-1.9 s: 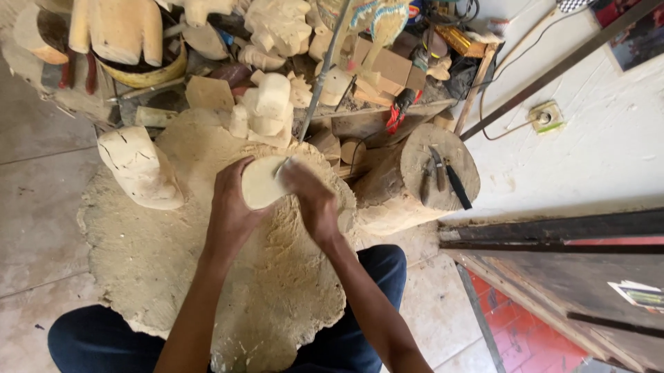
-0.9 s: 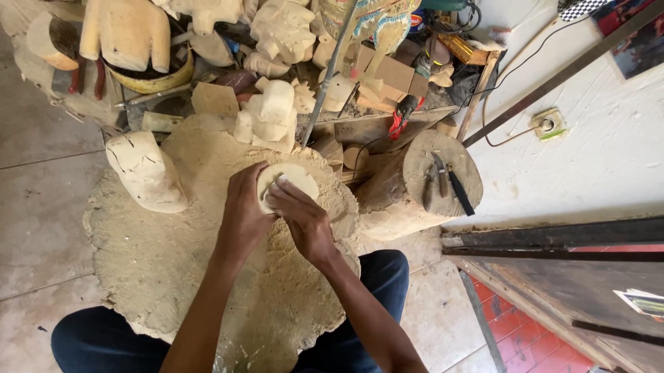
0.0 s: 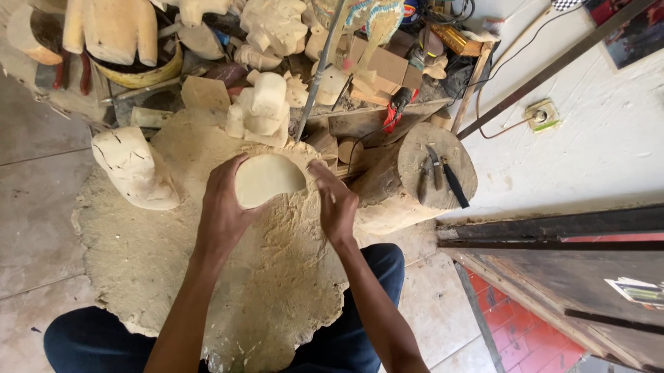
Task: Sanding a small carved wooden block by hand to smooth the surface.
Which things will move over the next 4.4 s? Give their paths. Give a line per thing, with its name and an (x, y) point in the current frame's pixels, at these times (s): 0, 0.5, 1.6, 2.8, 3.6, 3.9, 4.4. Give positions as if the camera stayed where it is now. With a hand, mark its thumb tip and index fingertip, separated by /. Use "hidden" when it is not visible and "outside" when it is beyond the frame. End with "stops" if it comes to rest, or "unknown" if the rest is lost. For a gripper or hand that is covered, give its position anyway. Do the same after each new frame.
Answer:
small carved wooden block: (267, 179) (272, 190) (268, 208) (260, 204) stops
small folded piece of sandpaper: (280, 182) (269, 192) (287, 228) hidden (252, 192) hidden hidden
left hand: (269, 205)/(244, 156) (279, 215)/(255, 170) (287, 247)/(252, 192) (282, 231)/(234, 190) (277, 235)/(235, 182) stops
right hand: (317, 179)/(308, 170) (278, 206)/(267, 202) (282, 226)/(282, 210) (282, 214)/(274, 205) (253, 213)/(246, 201) (260, 205)/(251, 190) (263, 194)/(256, 181)

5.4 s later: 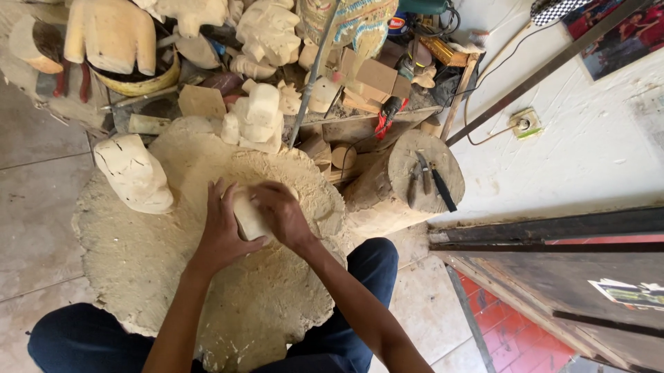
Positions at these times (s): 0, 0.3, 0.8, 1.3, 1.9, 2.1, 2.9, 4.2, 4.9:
small folded piece of sandpaper: hidden hidden hidden hidden hidden (254, 200) (274, 193) (270, 198) (267, 184)
left hand: (269, 242)/(237, 182) (266, 242)/(234, 181) (268, 241)/(236, 177) (267, 240)/(220, 181) (266, 243)/(227, 186) (265, 243)/(236, 190) (268, 238)/(230, 193) (276, 236)/(252, 177) (275, 236)/(230, 178)
right hand: (252, 202)/(248, 198) (248, 211)/(241, 205) (248, 214)/(242, 209) (240, 205)/(234, 203) (266, 204)/(258, 200) (258, 214)/(251, 207) (277, 207)/(269, 198) (271, 208)/(264, 198) (271, 195)/(261, 187)

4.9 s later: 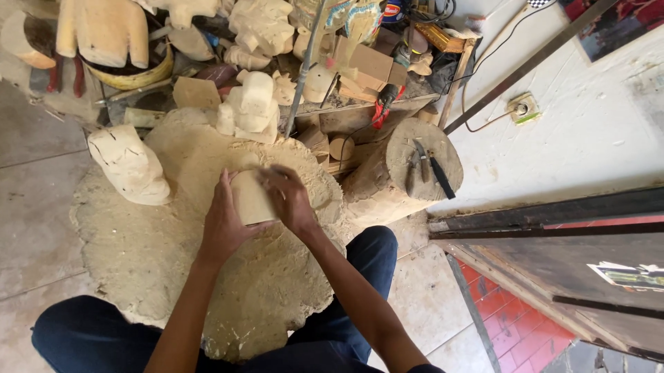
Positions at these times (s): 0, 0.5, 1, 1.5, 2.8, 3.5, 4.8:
small carved wooden block: (253, 196) (249, 198) (250, 194) (251, 195) (253, 192) (253, 193) (241, 179)
small folded piece of sandpaper: (264, 174) (254, 176) (259, 192) (264, 188) (271, 192) (272, 194) (267, 172)
left hand: (273, 226)/(226, 168) (272, 227)/(221, 170) (269, 228)/(240, 174) (273, 224)/(239, 172) (269, 221)/(231, 175) (270, 219)/(235, 173) (264, 197)/(220, 167)
right hand: (268, 185)/(257, 177) (259, 181)/(253, 176) (265, 204)/(258, 198) (270, 202)/(262, 193) (274, 200)/(268, 192) (270, 206)/(262, 199) (267, 184)/(260, 176)

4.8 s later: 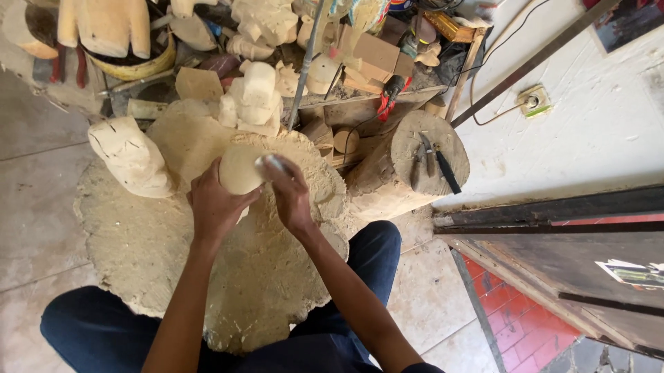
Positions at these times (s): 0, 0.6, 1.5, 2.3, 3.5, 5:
small carved wooden block: (242, 171) (241, 171) (259, 181) (260, 179) (257, 182) (253, 191)
small folded piece of sandpaper: (268, 164) (267, 165) (278, 172) (272, 191) (292, 171) (275, 173)
left hand: (265, 189)/(221, 159) (267, 190)/(219, 160) (275, 212)/(235, 161) (266, 222)/(234, 164) (267, 213)/(230, 161) (255, 223)/(244, 164)
right hand: (269, 177)/(261, 168) (264, 177)/(255, 168) (288, 181)/(278, 174) (271, 202)/(259, 196) (300, 180)/(291, 173) (282, 174)/(272, 167)

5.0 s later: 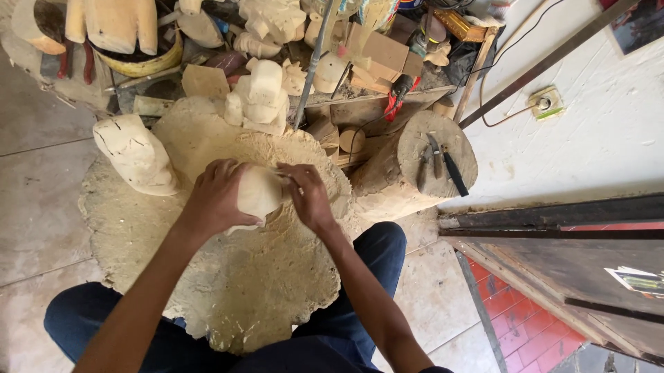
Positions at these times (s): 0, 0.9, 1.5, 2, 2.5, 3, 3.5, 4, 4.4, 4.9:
small carved wooden block: (258, 193) (252, 196) (251, 188) (250, 190) (245, 194) (237, 194) (253, 190) (251, 184) (255, 192) (253, 185)
small folded piece of sandpaper: (281, 175) (267, 184) (258, 191) (250, 185) (254, 167) (237, 187) (263, 170) (260, 173) (257, 176) (255, 180)
left hand: (260, 225)/(249, 165) (262, 222)/(227, 172) (263, 222)/(230, 168) (264, 227)/(233, 168) (256, 213)/(204, 160) (257, 219)/(214, 167) (265, 216)/(241, 158) (277, 201)/(232, 158) (280, 203)/(238, 165) (276, 205)/(236, 163)
right hand: (287, 177)/(278, 169) (258, 177)/(245, 169) (268, 202)/(256, 195) (263, 195)/(250, 187) (266, 173)/(253, 166) (240, 200)/(232, 184) (270, 177)/(260, 165) (266, 183)/(259, 168) (260, 187)/(251, 171) (264, 199)/(253, 182)

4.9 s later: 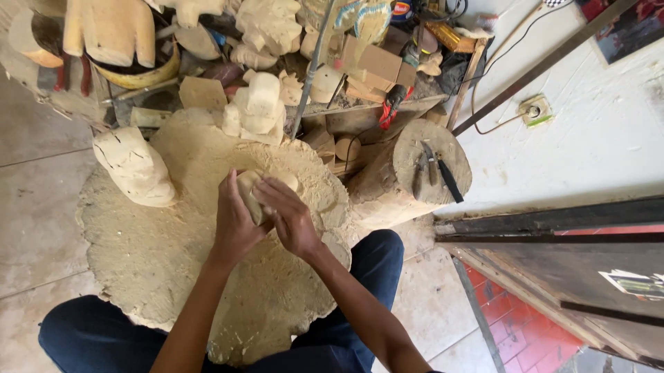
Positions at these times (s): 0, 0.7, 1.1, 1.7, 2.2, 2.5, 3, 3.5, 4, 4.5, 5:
small carved wooden block: (252, 194) (248, 192) (252, 190) (258, 199) (262, 205) (264, 203) (261, 199) (252, 197) (250, 192) (252, 197) (257, 202)
small folded piece of sandpaper: (254, 189) hidden hidden (254, 188) (258, 184) (261, 182) (265, 179) hidden hidden hidden hidden
left hand: (275, 213)/(235, 172) (274, 207)/(231, 167) (271, 213)/(226, 167) (279, 219)/(248, 172) (283, 224)/(250, 173) (284, 228)/(254, 173) (281, 224)/(247, 171) (276, 220)/(237, 170) (274, 215)/(230, 165) (278, 219)/(238, 169) (277, 220)/(245, 171)
right hand: (264, 208)/(253, 191) (267, 198)/(260, 180) (281, 191)/(277, 175) (265, 200)/(256, 191) (266, 198)/(257, 189) (278, 187)/(266, 178) (279, 190)/(267, 180) (276, 198)/(268, 186) (276, 200)/(270, 190) (267, 197)/(259, 184) (269, 188)/(258, 176)

